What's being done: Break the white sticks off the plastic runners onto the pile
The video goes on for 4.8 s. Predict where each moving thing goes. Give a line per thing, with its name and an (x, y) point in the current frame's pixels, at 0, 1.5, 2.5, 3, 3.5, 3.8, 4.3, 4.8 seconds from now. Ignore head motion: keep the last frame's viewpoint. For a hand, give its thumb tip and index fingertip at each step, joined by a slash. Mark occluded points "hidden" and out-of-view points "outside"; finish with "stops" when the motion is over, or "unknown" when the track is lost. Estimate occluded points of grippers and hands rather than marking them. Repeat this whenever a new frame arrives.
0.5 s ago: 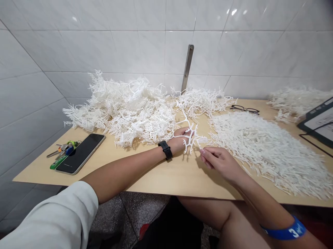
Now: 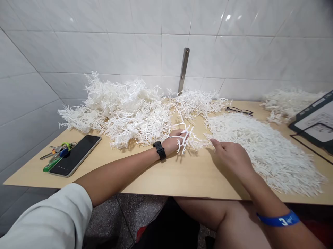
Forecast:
white branched plastic runner: (185, 136) (185, 141) (180, 147) (156, 119) (176, 144) (175, 143) (172, 142) (174, 146)
left hand: (197, 137)/(186, 141) (197, 139)/(185, 148) (199, 135)/(188, 146) (182, 106)/(172, 123) (191, 128)/(188, 140) (191, 130)/(189, 140) (187, 127)/(189, 135) (194, 131)/(203, 131)
right hand: (211, 140)/(218, 157) (190, 149)/(199, 163) (187, 153)/(198, 167) (186, 161)/(194, 177) (205, 149)/(200, 149) (213, 146)/(206, 137) (205, 136)/(202, 134) (191, 146)/(191, 150)

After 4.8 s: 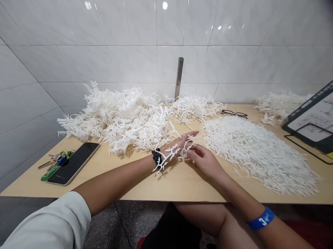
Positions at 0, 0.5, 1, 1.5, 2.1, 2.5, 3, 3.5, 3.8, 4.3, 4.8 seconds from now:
white branched plastic runner: (171, 150) (171, 149) (166, 156) (165, 154) (162, 157) (169, 158) (157, 151) (161, 156) (165, 155) (154, 151) (157, 157)
left hand: (190, 135)/(198, 135) (194, 143)/(192, 148) (193, 144)/(188, 145) (196, 143)/(192, 144) (192, 138)/(194, 148) (189, 139)/(188, 150) (186, 130)/(193, 133) (194, 139)/(199, 150) (191, 136)/(195, 146) (185, 128)/(191, 131) (194, 138)/(202, 135)
right hand: (188, 150)/(188, 154) (195, 144)/(196, 150) (192, 146)/(189, 147) (187, 148)/(193, 161) (190, 153)/(192, 157) (187, 148)/(192, 162) (209, 147)/(207, 137) (188, 146)/(192, 158) (187, 147)/(195, 161) (198, 153)/(193, 155) (189, 145)/(187, 146)

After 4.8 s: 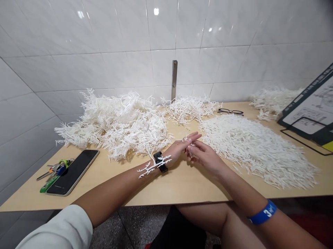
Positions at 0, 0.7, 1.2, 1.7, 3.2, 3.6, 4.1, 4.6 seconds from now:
white branched plastic runner: (158, 160) (159, 159) (158, 159) (157, 160) (177, 164) (172, 157) (170, 153) (178, 144)
left hand: (192, 139)/(200, 135) (191, 139)/(200, 137) (189, 137)/(199, 138) (188, 136)/(197, 141) (187, 136)/(191, 137) (184, 135)/(191, 141) (182, 134)/(190, 145) (195, 149)/(196, 144)
right hand: (188, 146)/(186, 147) (194, 147)/(195, 142) (190, 147)/(190, 151) (184, 148)/(190, 158) (193, 148)/(191, 153) (213, 147)/(210, 129) (205, 148)/(203, 138) (176, 128)/(176, 131)

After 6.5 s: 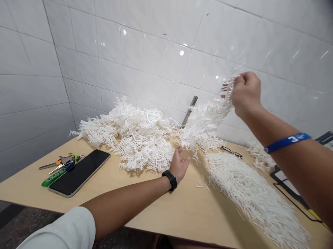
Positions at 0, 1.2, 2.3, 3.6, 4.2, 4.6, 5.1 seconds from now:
white plastic runner full of sticks: (209, 118) (205, 156) (196, 154) (219, 158) (172, 135) (189, 154) (210, 190)
left hand: (191, 157)/(180, 147) (187, 137)/(185, 132) (130, 102)/(126, 102) unknown
right hand: (233, 76)/(230, 79) (214, 165)/(208, 160) (203, 134)/(201, 124) (227, 115)/(222, 116) (201, 227)/(186, 210) (208, 177)/(200, 168) (244, 189)/(239, 175)

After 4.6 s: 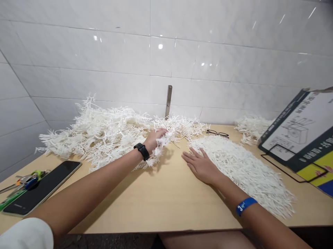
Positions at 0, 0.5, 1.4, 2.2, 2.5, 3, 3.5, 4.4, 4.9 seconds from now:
white plastic runner full of sticks: (161, 145) (188, 176) (183, 177) (183, 177) (183, 177) (181, 181) (177, 187) (179, 189) (181, 188)
left hand: (166, 131)/(166, 134) (183, 171)/(182, 168) (177, 173)/(176, 173) (183, 177)/(182, 171) (185, 180)/(183, 172) (186, 188)/(181, 176) (182, 191)/(180, 173) (179, 191)/(180, 177) (185, 183)/(184, 174)
right hand: (188, 163)/(180, 157) (218, 167)/(213, 154) (236, 172)/(249, 167) (199, 197)/(193, 175) (198, 199)/(190, 178) (199, 201)/(188, 183) (200, 200)/(188, 184) stops

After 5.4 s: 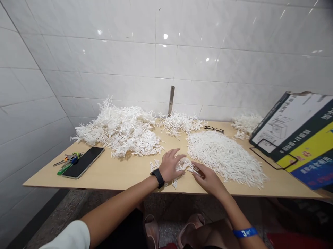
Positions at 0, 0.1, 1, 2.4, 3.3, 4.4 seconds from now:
white plastic runner full of sticks: (180, 168) (179, 169) (170, 174) (168, 173) (167, 169) (168, 172)
left hand: (183, 173)/(185, 158) (183, 174)/(186, 163) (188, 166)/(191, 167) (189, 171)/(185, 172) (189, 166)/(184, 171) (189, 169)/(187, 172)
right hand: (194, 173)/(190, 164) (194, 172)/(191, 164) (193, 171)/(194, 170) (187, 165)/(192, 175) (199, 161)/(197, 162) (205, 159)/(206, 159)

